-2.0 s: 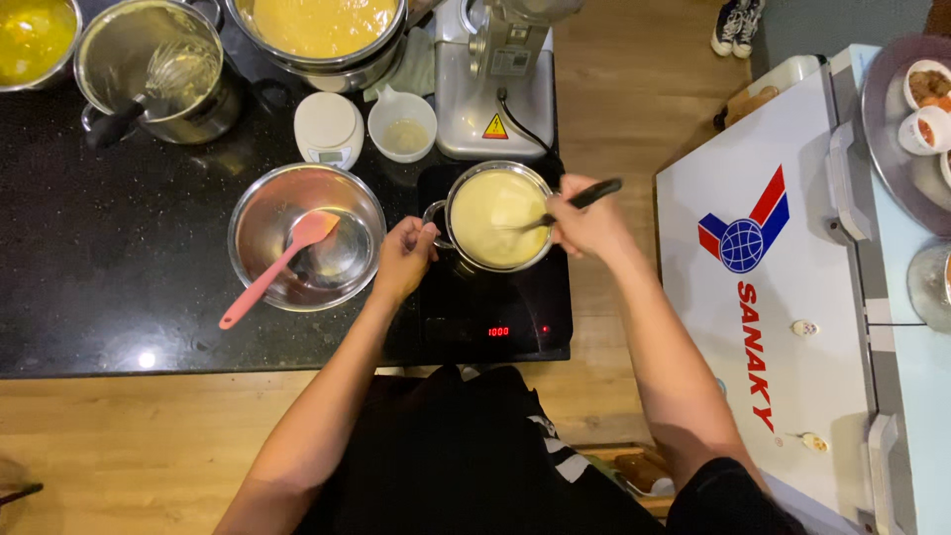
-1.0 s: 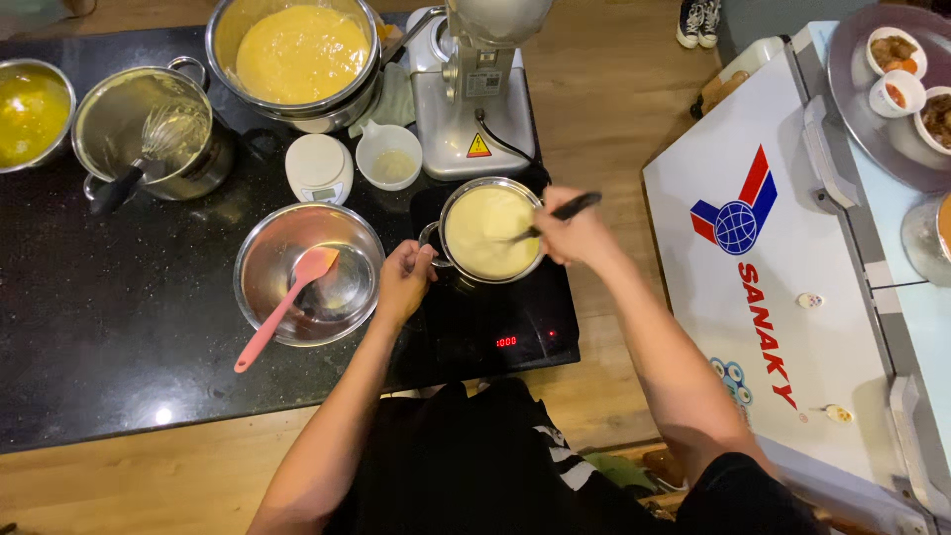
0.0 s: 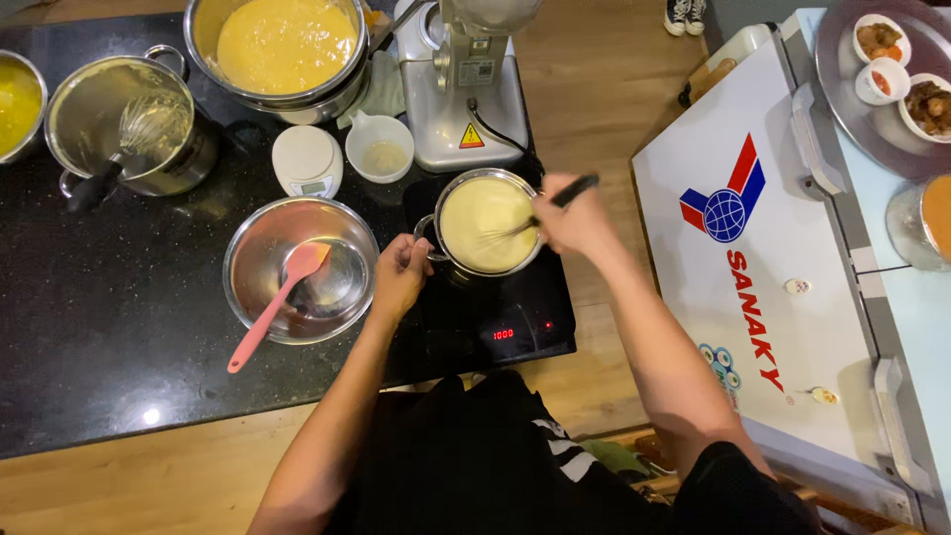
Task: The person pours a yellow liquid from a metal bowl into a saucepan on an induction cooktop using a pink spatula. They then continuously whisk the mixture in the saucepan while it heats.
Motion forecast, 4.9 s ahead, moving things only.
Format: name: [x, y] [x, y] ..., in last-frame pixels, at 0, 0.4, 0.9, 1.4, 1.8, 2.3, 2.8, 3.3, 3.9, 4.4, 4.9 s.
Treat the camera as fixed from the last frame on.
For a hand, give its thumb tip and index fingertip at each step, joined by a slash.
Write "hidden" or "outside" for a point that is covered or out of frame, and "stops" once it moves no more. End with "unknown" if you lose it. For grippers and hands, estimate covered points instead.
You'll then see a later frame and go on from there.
black-handled wire whisk: [536, 218] [533, 205] [533, 204] [534, 201] [551, 205] [555, 204] [553, 201] [557, 199] [536, 214] [537, 218] [539, 223]
left hand: [423, 240]/[431, 249] [427, 240]/[431, 243] [421, 231]/[442, 226] [426, 237]/[424, 230] [428, 237]/[429, 234] [429, 237]/[429, 236] [429, 237]/[429, 236] [429, 237]/[431, 238] stops
right hand: [537, 202]/[548, 213] [544, 181]/[548, 194] [535, 187]/[544, 197] [538, 177]/[549, 190] [552, 190]/[561, 200] [563, 187]/[568, 197] [555, 180]/[569, 192] [559, 178]/[570, 196] [534, 205]/[540, 212] [535, 206]/[542, 215] [540, 210]/[548, 216]

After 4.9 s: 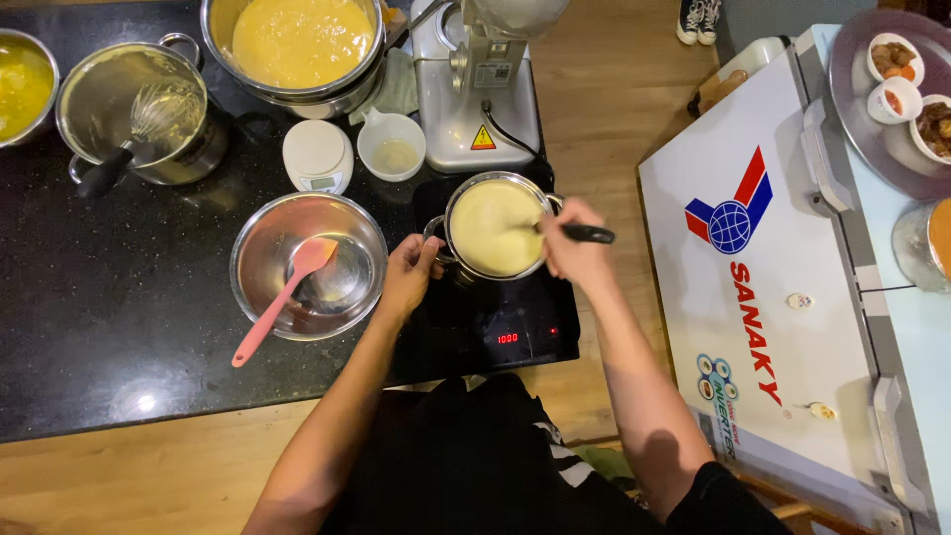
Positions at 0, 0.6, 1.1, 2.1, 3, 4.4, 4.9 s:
black-handled wire whisk: [547, 229] [542, 239] [542, 235] [542, 220] [569, 217] [545, 197] [553, 196]
left hand: [434, 239]/[441, 244] [433, 239]/[440, 243] [435, 239]/[441, 243] [435, 238]/[442, 242] [434, 239]/[439, 242] [430, 238]/[425, 228] [430, 237]/[426, 218]
right hand: [548, 216]/[555, 222] [533, 231]/[546, 238] [536, 226]/[544, 232] [530, 214]/[543, 215] [621, 153]/[598, 209] [590, 146]/[564, 205] [595, 129]/[574, 188]

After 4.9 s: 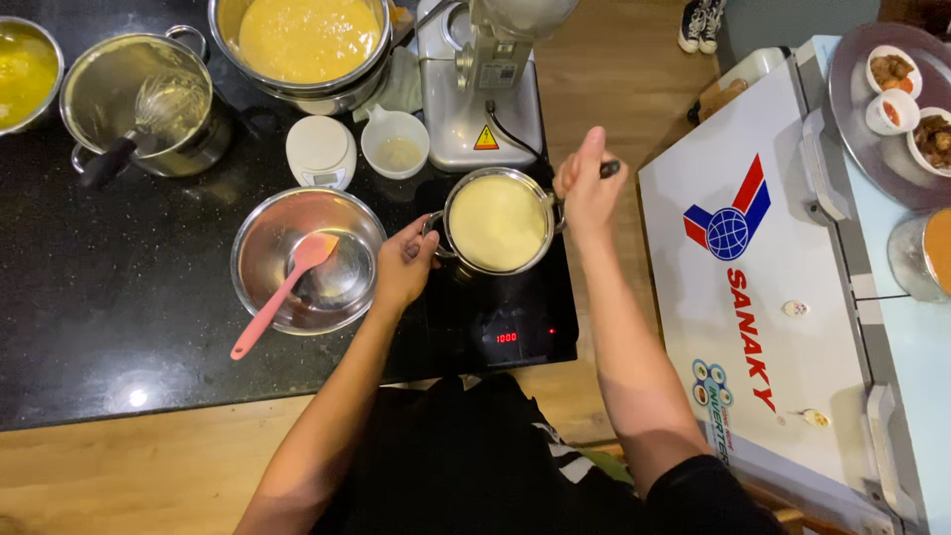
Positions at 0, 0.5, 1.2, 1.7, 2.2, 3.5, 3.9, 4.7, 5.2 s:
black-handled wire whisk: [557, 196] [557, 211] [535, 203] [536, 192] [548, 191] [532, 218] [561, 240] [565, 220] [562, 208]
right hand: [601, 130]/[578, 189] [594, 137]/[570, 195] [578, 145]/[558, 198] [585, 139]/[555, 191] [599, 132]/[572, 182] [561, 166]/[550, 212] [571, 228]/[566, 234] [577, 210]/[582, 218] [574, 199]/[576, 206]

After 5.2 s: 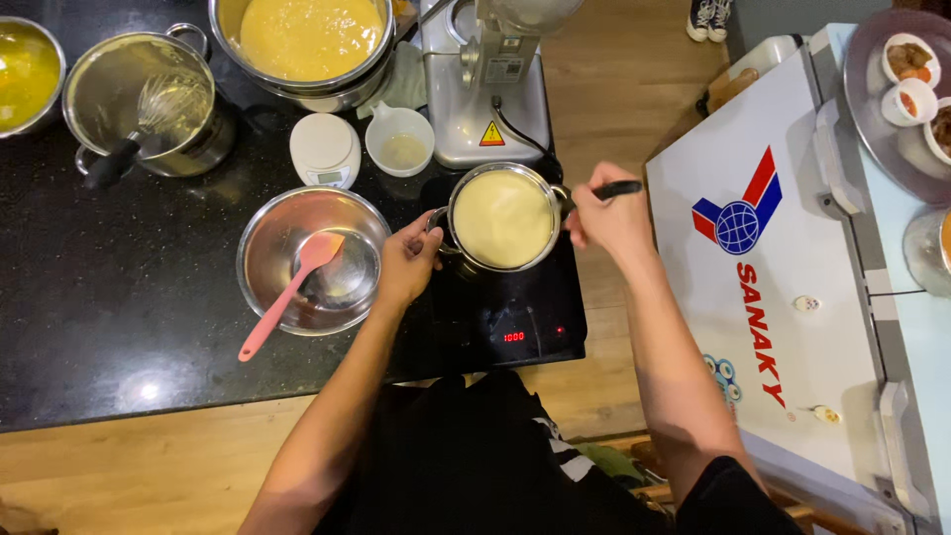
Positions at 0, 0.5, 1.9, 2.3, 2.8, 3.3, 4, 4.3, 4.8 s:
black-handled wire whisk: [569, 204] [560, 196] [556, 197] [558, 210] [567, 213] [570, 215] [563, 229] [568, 216] [569, 211]
left hand: [437, 232]/[431, 212] [438, 232]/[432, 210] [440, 232]/[434, 211] [438, 232]/[432, 211] [508, 315]/[482, 313] [518, 334]/[521, 333] [430, 180]/[429, 180] [455, 172]/[459, 171] [436, 211]/[441, 205]
right hand: [582, 194]/[584, 202] [573, 190]/[575, 199] [566, 186]/[571, 196] [566, 198]/[570, 205] [572, 204]/[577, 209] [581, 206]/[586, 212] [567, 217]/[572, 223] [578, 206]/[583, 207] [579, 200]/[581, 203]

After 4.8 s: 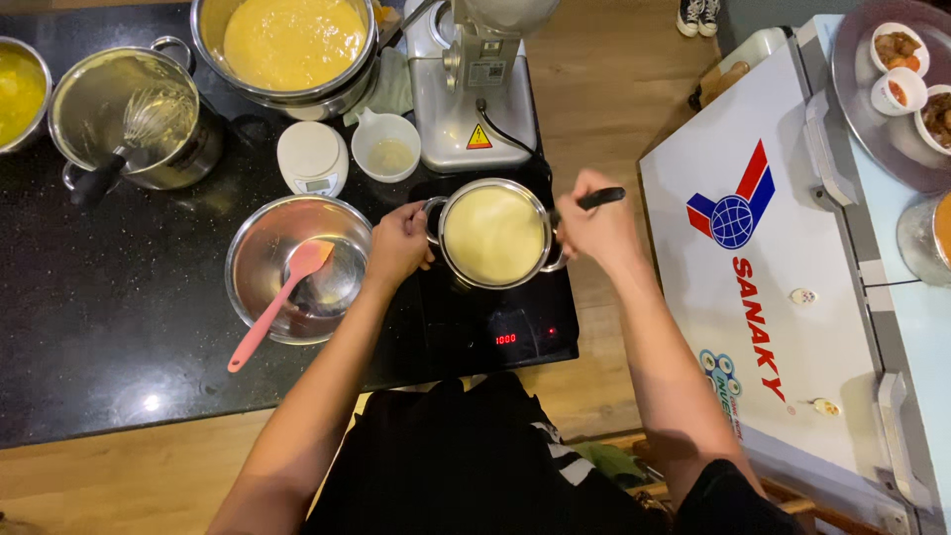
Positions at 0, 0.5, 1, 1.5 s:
left hand: [425, 218]/[431, 211] [426, 243]/[433, 229] stops

